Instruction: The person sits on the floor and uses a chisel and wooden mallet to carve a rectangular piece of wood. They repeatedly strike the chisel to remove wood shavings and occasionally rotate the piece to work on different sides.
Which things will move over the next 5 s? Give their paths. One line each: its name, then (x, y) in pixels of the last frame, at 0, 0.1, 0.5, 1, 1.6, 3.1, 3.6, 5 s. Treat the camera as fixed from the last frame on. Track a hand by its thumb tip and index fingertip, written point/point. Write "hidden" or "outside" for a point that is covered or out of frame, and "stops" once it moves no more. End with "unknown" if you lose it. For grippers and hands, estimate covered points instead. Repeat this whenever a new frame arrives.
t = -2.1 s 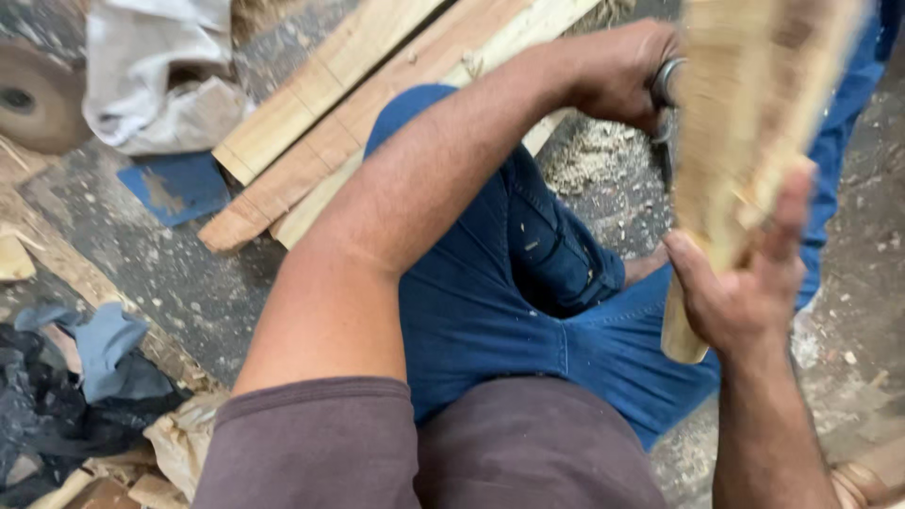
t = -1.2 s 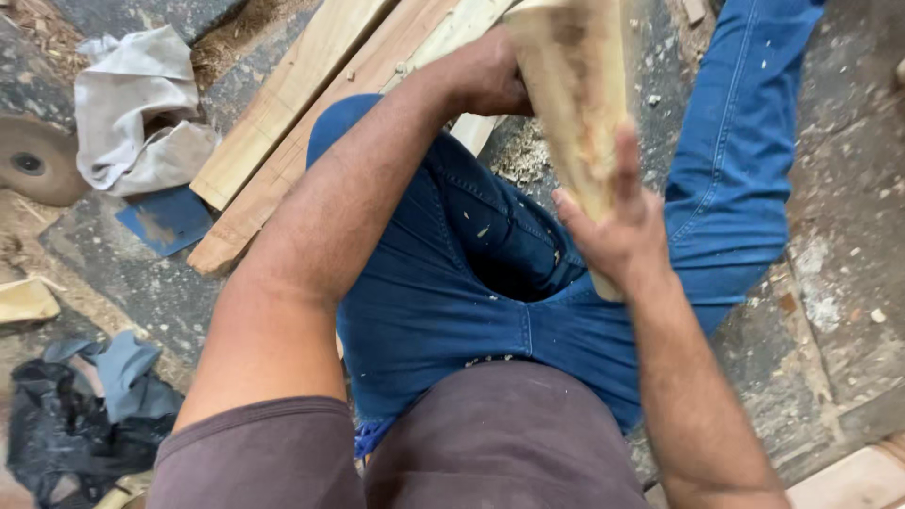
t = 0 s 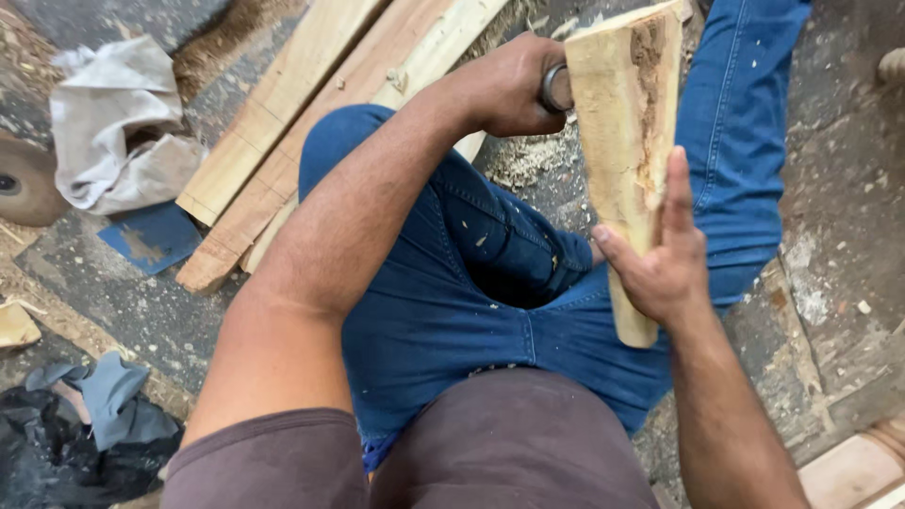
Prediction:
tapered wooden mallet: (628, 148) (693, 163) (715, 139) (783, 287) (642, 146) (780, 193) (762, 188) (740, 287)
wide chisel with dark handle: (556, 89) (540, 112) (561, 104) (572, 105) (546, 104) (555, 114) (552, 83) (610, 60)
left hand: (558, 133)/(576, 101) (552, 129)/(572, 98) (562, 131)/(583, 101) (561, 137)/(572, 106) (551, 131)/(578, 95) (553, 143)/(580, 103) (543, 129)/(569, 92) (590, 105)/(618, 35)
right hand: (602, 245)/(691, 166) (605, 240)/(681, 168) (610, 252)/(708, 171) (657, 269)/(794, 227) (621, 239)/(704, 167) (636, 283)/(797, 253) (622, 251)/(701, 188) (709, 295)/(800, 266)

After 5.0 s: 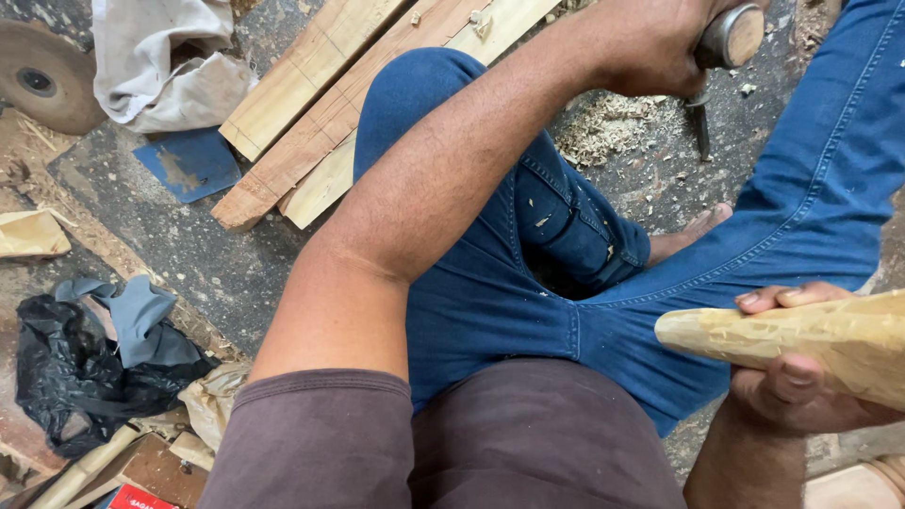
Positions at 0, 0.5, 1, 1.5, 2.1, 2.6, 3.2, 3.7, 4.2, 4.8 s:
tapered wooden mallet: (820, 339) (794, 137) (732, 128) (869, 187) (840, 156) (900, 259) (673, 154) (802, 220) (815, 123) (684, 200)
wide chisel with dark handle: (728, 40) (704, 47) (690, 38) (676, 28) (636, 61) (638, 46) (593, 80) (631, 17) (629, 21) (579, 52)
left hand: (686, 90)/(749, 8) (669, 97)/(716, 47) (675, 88)/(722, 43) (640, 88)/(687, 43) (623, 90)/(672, 48) (613, 98)/(658, 53) (603, 94)/(638, 61) (646, 65)/(655, 30) (614, 89)/(643, 43) (599, 81)/(612, 27)
right hand: (783, 342)/(900, 332) (672, 255)/(787, 218) (659, 237)/(802, 201) (691, 236)/(851, 213) (664, 240)/(791, 185) (658, 241)/(748, 206) (619, 237)/(737, 157) (659, 306)/(837, 298) (649, 240)/(828, 216) (644, 231)/(774, 168)

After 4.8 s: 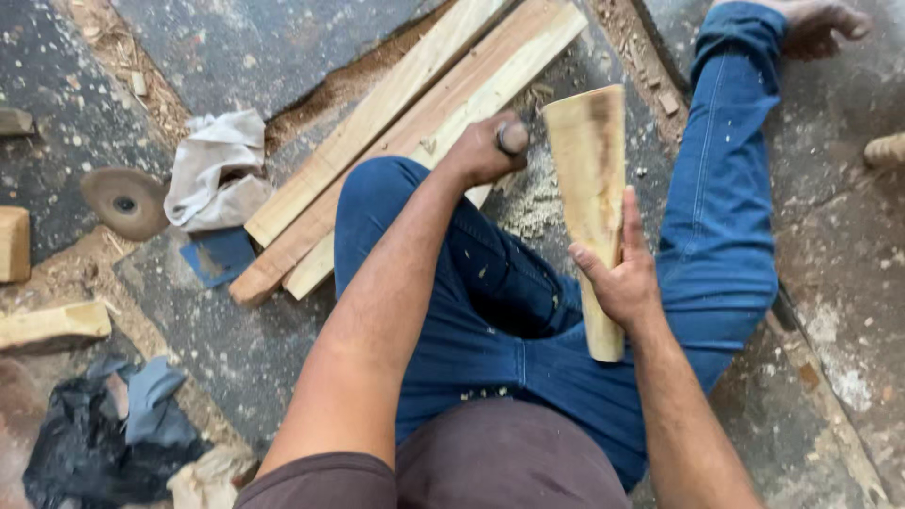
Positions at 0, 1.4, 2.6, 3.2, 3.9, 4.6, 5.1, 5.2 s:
tapered wooden mallet: (593, 205) (624, 218) (597, 177) (630, 168) (719, 291) (727, 295) (737, 295) (738, 297)
wide chisel with dark handle: (511, 139) (519, 124) hidden (549, 142) (569, 99) (515, 18) stops
narrow chisel with light wooden handle: (565, 118) (565, 118) (565, 118) (565, 118) (565, 118) (565, 118) (624, 97) (623, 73)
left hand: (528, 153)/(528, 121) (552, 144)/(540, 130) (572, 166)/(582, 133) (560, 165)/(566, 142) (596, 139)/(600, 127) (567, 92)/(601, 73) (608, 119)/(607, 106) (606, 103)/(607, 81)
right hand: (577, 237)/(637, 167) (606, 246)/(662, 205) (576, 245)/(657, 182) (567, 249)/(615, 195) (673, 343)/(757, 304) (699, 339)/(760, 299) (709, 335)/(769, 291) (712, 334)/(771, 289)

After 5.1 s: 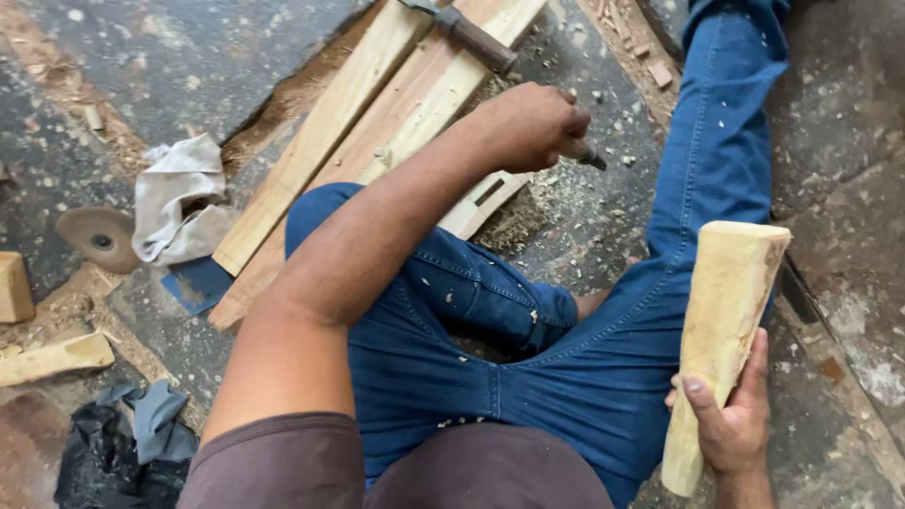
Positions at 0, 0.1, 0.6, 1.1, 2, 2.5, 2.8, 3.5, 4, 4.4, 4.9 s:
tapered wooden mallet: (723, 332) (722, 336) (708, 332) (706, 329) (652, 283) (669, 322) (548, 247) (646, 317) (557, 212) (739, 335) (722, 323)
narrow chisel with light wooden handle: (573, 147) (557, 136) (480, 137) (511, 140) (489, 140) (517, 179) (517, 182) (518, 189) (510, 209) (563, 120) (589, 118)
left hand: (574, 149)/(572, 133) (564, 140)/(564, 115) (535, 144)/(532, 97) (580, 164)/(578, 119) (551, 169)/(561, 144) (557, 204)/(581, 170) (553, 247)/(574, 225) (551, 224)/(578, 200) (548, 216)/(564, 196) (586, 150)/(589, 126) (626, 162)/(647, 103)
right hand: (689, 377)/(758, 328) (693, 375)/(761, 325) (687, 365)/(754, 315) (686, 365)/(748, 316) (609, 389)/(678, 331) (613, 405)/(708, 353) (567, 326)/(603, 296) (568, 311)/(590, 282) (576, 287)/(622, 252) (690, 372)/(730, 353) (688, 365)/(710, 350)

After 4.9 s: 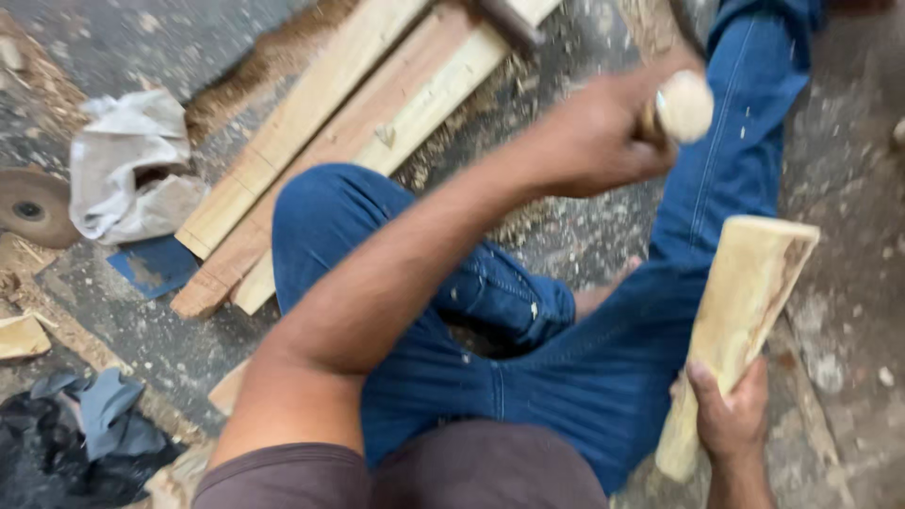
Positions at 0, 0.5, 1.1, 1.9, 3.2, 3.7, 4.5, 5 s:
tapered wooden mallet: (735, 325) (734, 329) (609, 296) (623, 136) (654, 173) stops
narrow chisel with light wooden handle: (667, 113) (515, 141) (525, 197) (465, 250) (595, 126) (622, 147) (624, 163) (651, 164)
rectangular wood piece with mortise slot: (229, 389) (229, 389) (229, 389) (229, 389) (475, 140) (454, 109) (445, 139) (467, 145)
left hand: (672, 157)/(705, 89) (564, 162)/(538, 152) (549, 219)/(553, 193) (500, 239)/(512, 218) (401, 275)/(388, 231) (405, 261)/(392, 229) (398, 269)/(392, 257) (360, 257)/(356, 254)
right hand: (692, 362)/(714, 347) (690, 361)/(715, 342) (573, 348)/(627, 304) (589, 158)/(624, 146) (579, 183)/(601, 170) (584, 179)/(595, 170) (582, 187)/(600, 182) (589, 197)/(608, 189)

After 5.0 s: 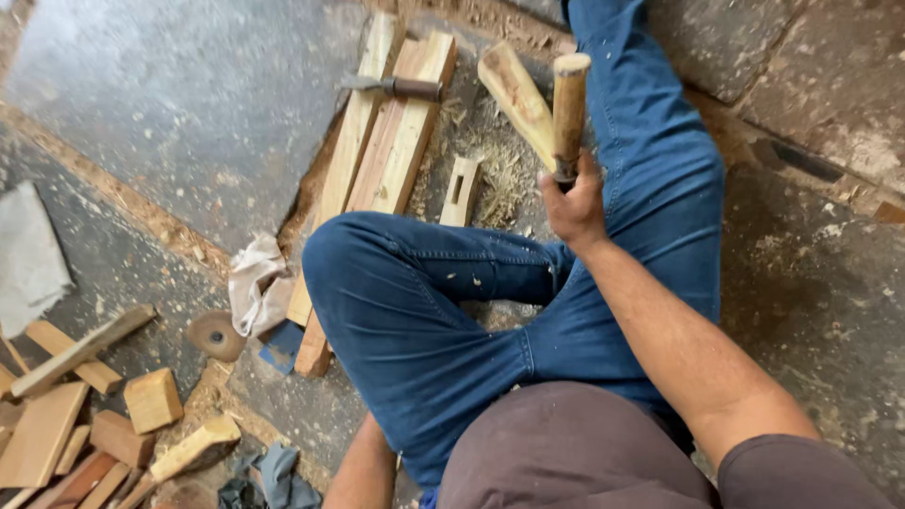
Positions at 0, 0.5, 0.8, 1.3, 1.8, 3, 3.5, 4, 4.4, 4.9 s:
narrow chisel with light wooden handle: (567, 130) (514, 184) (465, 168) (471, 237) hidden hidden hidden (514, 179) (457, 172) (564, 179)
rectangular wood piece with mortise slot: (457, 202) (457, 250) stops
left hand: (405, 306)/(405, 307) (492, 221)/(474, 166) (499, 167)/(490, 148) (515, 249)/(520, 225) (538, 191)/(545, 186) (545, 203)/(540, 181) (533, 204)/(529, 186) (533, 184)/(529, 187) (488, 155)/(481, 156) (541, 163)/(523, 150)
right hand: (539, 180)/(555, 166) (533, 226)/(525, 211) (576, 181)/(583, 142) (429, 226)/(441, 191) (449, 165)/(479, 183) (464, 190)/(499, 200) (459, 196)/(480, 198) (469, 143)/(480, 159) (530, 230)/(541, 189) (574, 220)/(571, 210)

